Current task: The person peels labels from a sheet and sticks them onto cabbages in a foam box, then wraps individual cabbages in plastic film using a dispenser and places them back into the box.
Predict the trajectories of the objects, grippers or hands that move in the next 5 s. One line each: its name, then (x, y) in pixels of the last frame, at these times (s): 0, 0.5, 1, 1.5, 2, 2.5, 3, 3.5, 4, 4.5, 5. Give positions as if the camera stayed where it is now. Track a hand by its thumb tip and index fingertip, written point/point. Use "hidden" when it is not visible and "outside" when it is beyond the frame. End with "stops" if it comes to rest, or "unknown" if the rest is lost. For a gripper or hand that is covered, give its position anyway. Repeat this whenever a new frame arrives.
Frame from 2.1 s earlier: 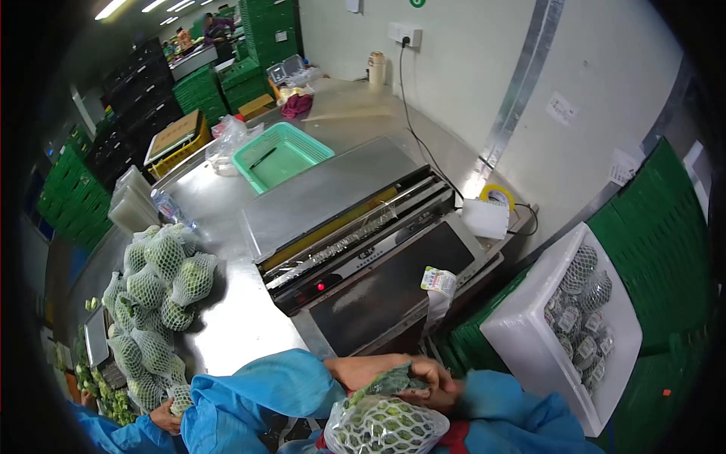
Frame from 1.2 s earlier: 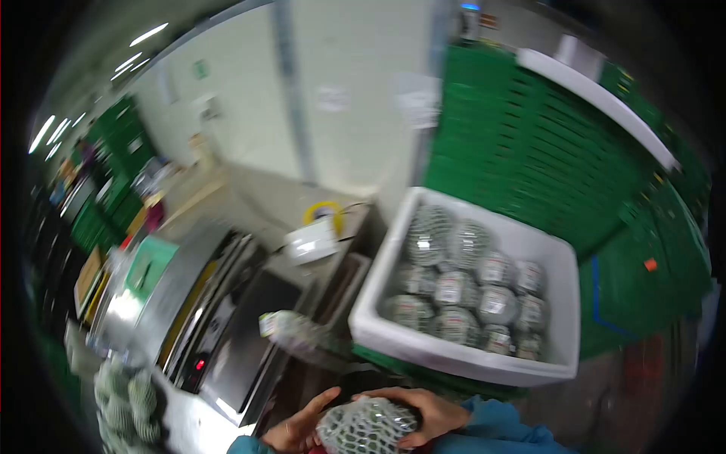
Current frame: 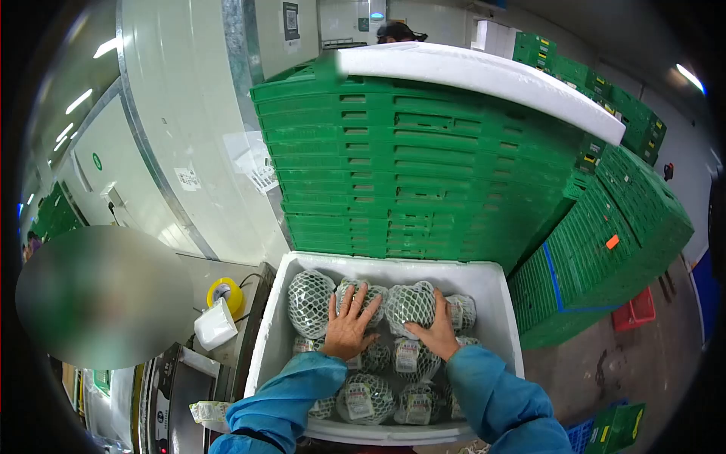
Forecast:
cabbage in white foam net: hidden hidden hidden hidden hidden (104, 407) (114, 401) (109, 390) stops
sheet of clear plastic film: hidden hidden hidden hidden hidden hidden hidden hidden (132, 410) (76, 375) (113, 394)
left hand: (375, 335)/(380, 298) (370, 332)/(379, 300) (226, 394)/(202, 369) unknown
right hand: (407, 325)/(436, 289) (411, 316)/(439, 279) (358, 314)/(362, 284) outside unknown

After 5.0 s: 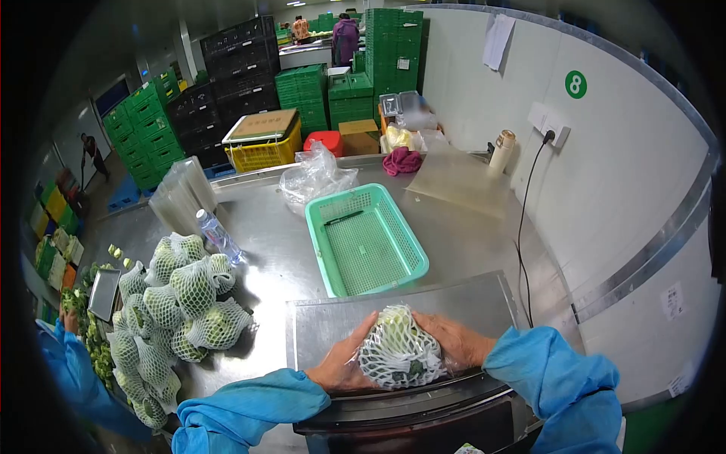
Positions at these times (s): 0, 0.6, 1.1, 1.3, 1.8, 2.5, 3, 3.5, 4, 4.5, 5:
cabbage in white foam net: (398, 348) outside outside outside outside outside outside hidden hidden hidden hidden
sheet of clear plastic film: (398, 358) (404, 453) outside outside (393, 453) outside outside hidden hidden hidden hidden
left hand: (388, 384)/(377, 315) outside/(384, 453) outside outside (361, 451)/(355, 450) outside outside outside unknown
right hand: (425, 362)/(414, 314) outside (453, 447)/(445, 449) (453, 445)/(441, 452) (426, 436)/(429, 434) outside outside unknown

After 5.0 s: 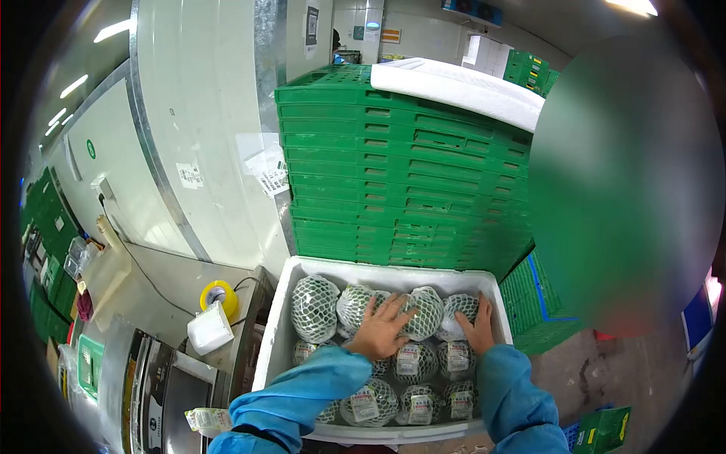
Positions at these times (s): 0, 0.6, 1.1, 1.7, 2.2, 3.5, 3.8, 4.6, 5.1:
cabbage in white foam net: hidden hidden hidden hidden (93, 401) (106, 385) (106, 385) (106, 385) (109, 399)
sheet of clear plastic film: hidden hidden hidden hidden hidden (110, 411) (119, 428) (89, 378) (96, 394)
left hand: (407, 338)/(416, 310) (313, 428)/(310, 401) unknown
right hand: (457, 316)/(482, 293) (454, 298)/(453, 284) outside unknown

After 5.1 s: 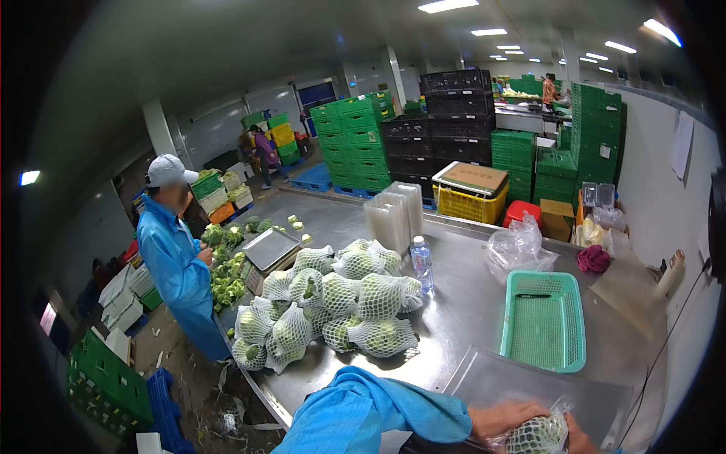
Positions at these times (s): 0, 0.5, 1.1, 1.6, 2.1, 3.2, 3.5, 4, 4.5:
cabbage in white foam net: (535, 437) outside outside outside outside outside outside (301, 450) (298, 390)
sheet of clear plastic film: (544, 429) outside outside outside outside outside outside hidden hidden
left hand: outside/(548, 414) outside outside outside/(506, 449) outside outside outside (282, 435)/(298, 434) (287, 398)/(294, 399)

